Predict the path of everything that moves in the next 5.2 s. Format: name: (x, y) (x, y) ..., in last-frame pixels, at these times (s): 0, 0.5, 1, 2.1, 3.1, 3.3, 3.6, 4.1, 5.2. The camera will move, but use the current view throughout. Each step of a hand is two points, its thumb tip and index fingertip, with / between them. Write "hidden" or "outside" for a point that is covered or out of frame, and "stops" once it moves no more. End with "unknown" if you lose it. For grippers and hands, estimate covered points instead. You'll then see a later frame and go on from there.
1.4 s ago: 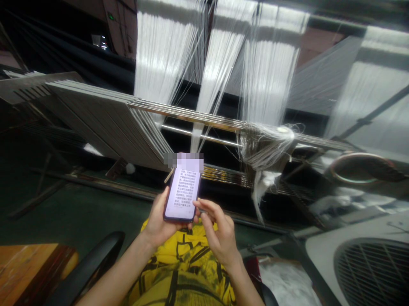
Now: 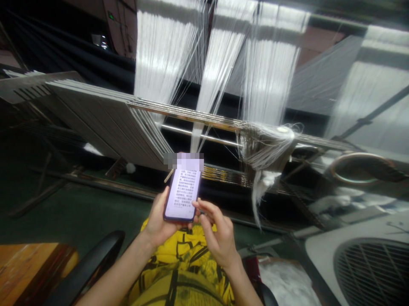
right hand: (202, 217)/(199, 203) (204, 209)/(201, 195) (206, 210)/(203, 196) (205, 213)/(202, 201) (207, 215)/(203, 203) stops

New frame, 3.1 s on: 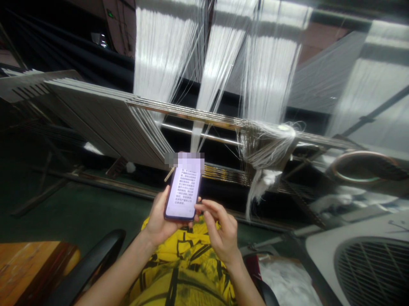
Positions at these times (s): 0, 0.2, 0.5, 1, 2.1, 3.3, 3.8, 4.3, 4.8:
smartphone in dark case: (183, 187) (184, 187) (183, 187) (184, 187) (183, 187) (184, 185) (183, 189) (190, 197) (189, 197)
left hand: (174, 187)/(197, 194) (173, 187)/(196, 193) (173, 188)/(195, 191) (173, 188)/(195, 190) (173, 188)/(194, 189) (174, 187)/(197, 192) (174, 190)/(191, 190) (181, 195)/(202, 204) (178, 194)/(203, 207)
right hand: (207, 214)/(203, 202) (206, 214)/(203, 202) (206, 214)/(203, 203) (205, 215)/(203, 203) (205, 215)/(202, 204) (205, 214)/(200, 204) (202, 216)/(196, 203) (207, 186)/(201, 169) (214, 182)/(211, 166)

